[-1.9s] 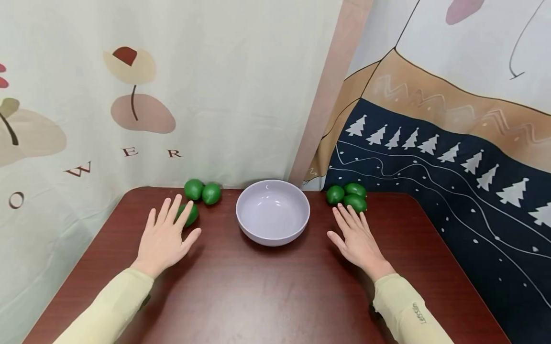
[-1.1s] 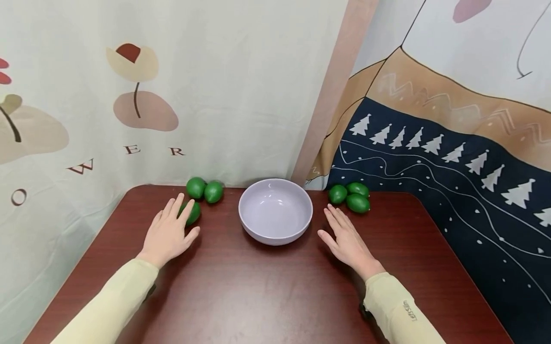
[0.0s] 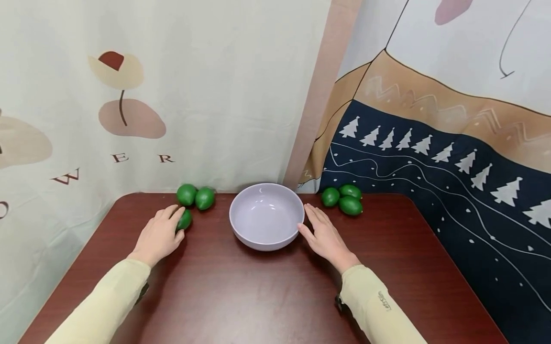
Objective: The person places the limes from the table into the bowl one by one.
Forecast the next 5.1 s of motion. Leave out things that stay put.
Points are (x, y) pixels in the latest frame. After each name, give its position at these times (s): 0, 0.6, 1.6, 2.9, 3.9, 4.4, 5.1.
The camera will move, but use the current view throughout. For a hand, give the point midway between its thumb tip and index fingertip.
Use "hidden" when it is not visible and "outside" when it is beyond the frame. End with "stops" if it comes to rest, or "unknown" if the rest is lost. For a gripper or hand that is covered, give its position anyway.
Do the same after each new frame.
green lime: (182, 219) (182, 219) (181, 220) (186, 217) (198, 211) (203, 208) (212, 206)
left hand: (173, 219) (173, 220) (173, 220) (177, 214) (190, 210) (197, 206) (204, 204)

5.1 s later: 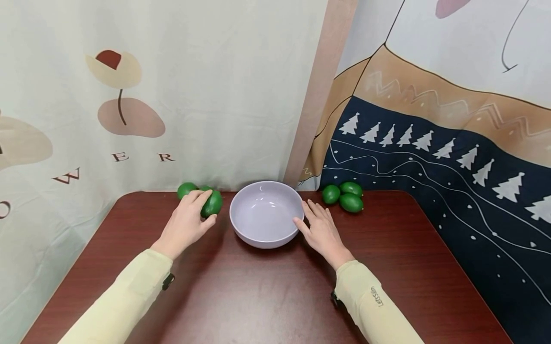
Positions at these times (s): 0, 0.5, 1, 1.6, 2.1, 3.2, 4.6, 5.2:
green lime: (212, 204) (219, 205) (229, 204) (237, 205) (241, 208) (249, 212) (254, 221) (257, 225)
left hand: (204, 203) (211, 203) (221, 204) (231, 204) (235, 207) (245, 211) (249, 222) (248, 218)

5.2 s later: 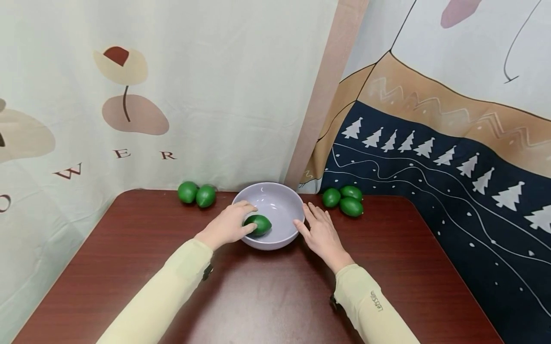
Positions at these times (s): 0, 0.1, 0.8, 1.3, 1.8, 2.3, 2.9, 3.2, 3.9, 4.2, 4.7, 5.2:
green lime: (206, 196) (206, 196) (206, 196) (206, 196) (206, 196) (206, 196) (206, 196) (207, 196) (209, 200) (212, 202) (215, 208) (216, 212)
left hand: (248, 218) (247, 217) (231, 207) (214, 198) (205, 197) (204, 195) (203, 194) (203, 194) (203, 200) (206, 203) (210, 208) (212, 212)

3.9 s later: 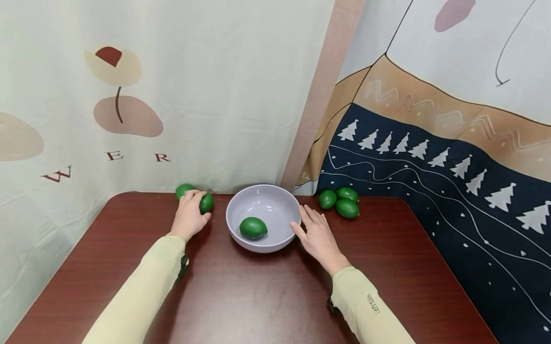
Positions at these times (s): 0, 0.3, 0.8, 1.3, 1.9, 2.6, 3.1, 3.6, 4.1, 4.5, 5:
green lime: (205, 203) (207, 205) (211, 211) (212, 215) (213, 222) (210, 227) (210, 225) (212, 217) (218, 212) (226, 213) (239, 218)
left hand: (199, 203) (201, 206) (205, 211) (207, 215) (208, 221) (205, 226) (203, 224) (204, 216) (212, 211) (222, 212) (236, 218)

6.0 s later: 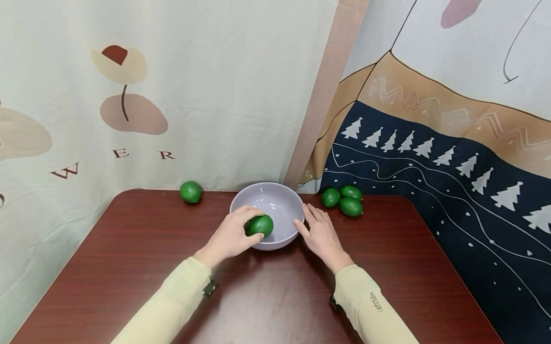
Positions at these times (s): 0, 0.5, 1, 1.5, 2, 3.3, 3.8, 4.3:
left hand: (257, 227) (255, 228) (255, 229) (255, 230) (255, 230) (248, 220) (240, 217) (231, 213)

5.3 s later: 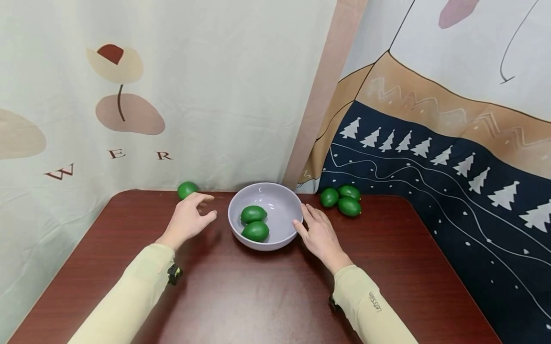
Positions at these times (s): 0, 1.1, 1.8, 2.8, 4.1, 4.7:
green lime: (188, 192) (188, 192) (188, 192) (190, 191) (198, 198) (201, 204)
left hand: (205, 205) (191, 197) (186, 194) (182, 190) (192, 197) (195, 204)

